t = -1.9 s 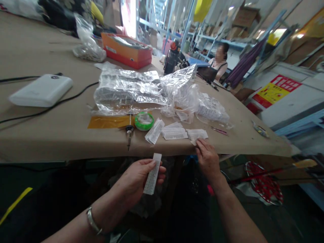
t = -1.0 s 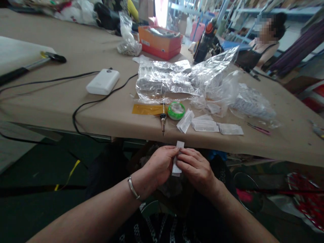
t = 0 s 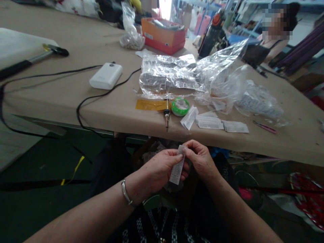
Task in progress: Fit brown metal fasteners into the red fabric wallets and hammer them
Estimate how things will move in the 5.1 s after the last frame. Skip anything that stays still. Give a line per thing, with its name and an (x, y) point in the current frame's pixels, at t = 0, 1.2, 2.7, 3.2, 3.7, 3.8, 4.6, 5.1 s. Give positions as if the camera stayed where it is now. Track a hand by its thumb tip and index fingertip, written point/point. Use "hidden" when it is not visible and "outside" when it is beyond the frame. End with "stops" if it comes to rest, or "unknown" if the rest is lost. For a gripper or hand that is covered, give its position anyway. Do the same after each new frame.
white printed label bunch: (178, 165) (173, 164) (166, 137) (167, 135) (167, 132) (167, 134) hidden hidden
white printed label bunch: hidden hidden hidden hidden hidden hidden (187, 135) (182, 154)
left hand: (186, 155)/(189, 161) (184, 156)/(182, 163) (165, 136)/(167, 139) (164, 134)/(167, 138) (165, 132)/(168, 136) (165, 134)/(168, 138) (182, 142)/(184, 146) (189, 144)/(190, 146)
right hand: (183, 149)/(185, 153) (181, 154)/(178, 142) (168, 137)/(169, 139) (169, 135)/(170, 137) (169, 133)/(169, 136) (169, 136)/(169, 137) (191, 146)/(185, 143) (204, 137)/(205, 126)

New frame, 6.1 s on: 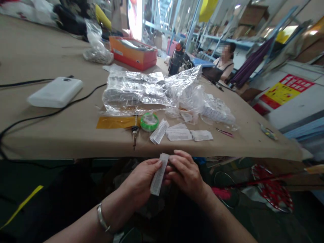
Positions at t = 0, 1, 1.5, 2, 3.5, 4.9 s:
white printed label bunch: (159, 174) (158, 177) (155, 180) (153, 185) (148, 193) (139, 171)
left hand: (167, 163)/(169, 163) (165, 167)/(166, 167) (159, 167)/(164, 169) (160, 170)/(164, 173) (159, 175)/(159, 184) (143, 169)/(144, 179)
right hand: (174, 169)/(173, 158) (162, 188)/(154, 186) (167, 173)/(166, 162) (160, 170)/(156, 160) (155, 172)/(158, 174) (143, 166)/(145, 168)

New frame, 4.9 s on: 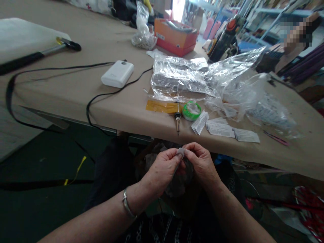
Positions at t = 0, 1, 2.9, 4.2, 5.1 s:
white printed label bunch: (180, 155) (177, 140) hidden hidden hidden
pink-handled thread snips: (276, 138) (276, 138) (272, 133) (187, 137) (185, 139)
left hand: (187, 154)/(186, 163) (175, 139)/(178, 143) (152, 118)/(153, 110) (172, 116)/(182, 112) (170, 115)/(181, 112)
right hand: (184, 151)/(185, 154) (180, 140)/(180, 142) (276, 137)/(270, 136) (196, 142)/(189, 138) (197, 142)/(189, 139)

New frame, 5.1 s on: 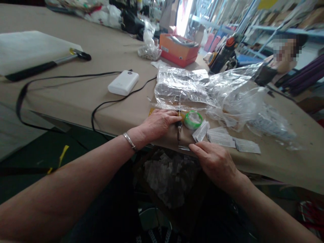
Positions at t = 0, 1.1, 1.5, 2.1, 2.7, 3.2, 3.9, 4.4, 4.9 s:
pink-handled thread snips: (187, 148) (183, 141) (188, 154) (187, 144) (187, 146) (183, 149) (179, 150) (174, 151) (174, 152)
right hand: (198, 152)/(190, 148) (196, 145)/(191, 147) (199, 156)/(195, 160) (191, 147)/(190, 153) (193, 149)/(192, 153) (181, 154)/(177, 153) (176, 153)/(172, 153) (173, 151)/(170, 157) (173, 152)/(169, 156)

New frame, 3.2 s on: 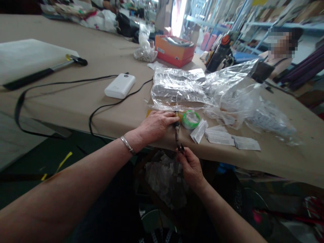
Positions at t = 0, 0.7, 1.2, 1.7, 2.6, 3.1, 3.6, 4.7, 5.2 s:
pink-handled thread snips: (181, 150) (178, 150) (174, 151) (174, 153) (174, 155) (174, 149) (176, 149) hidden hidden
right hand: (180, 154)/(176, 154) (175, 153)/(171, 154) (171, 152)/(169, 158) (172, 153)/(168, 157) (172, 157)/(168, 160) (172, 151)/(167, 152) (173, 151)/(169, 152) unknown

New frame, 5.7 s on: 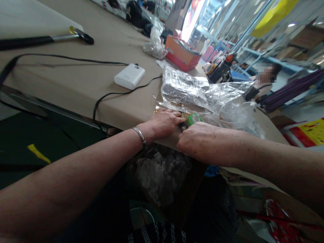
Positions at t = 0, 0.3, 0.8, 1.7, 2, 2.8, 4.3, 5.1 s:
pink-handled thread snips: hidden (189, 152) (191, 155) (182, 149) (197, 160) (258, 154) stops
white printed label: hidden hidden hidden hidden hidden hidden (197, 164) (191, 175)
left hand: (179, 126)/(187, 123) (179, 125)/(186, 122) (177, 124)/(186, 122) (177, 124)/(186, 122) (176, 121)/(185, 120) (171, 119)/(172, 115) (203, 158)/(205, 160) (195, 167)/(198, 168)
right hand: (186, 137)/(193, 138) (194, 155)/(195, 159) (192, 159)/(191, 165) (182, 151)/(179, 156) (198, 162)/(191, 165) (235, 143)/(229, 137) (202, 176)/(198, 173) (219, 158)/(216, 158)

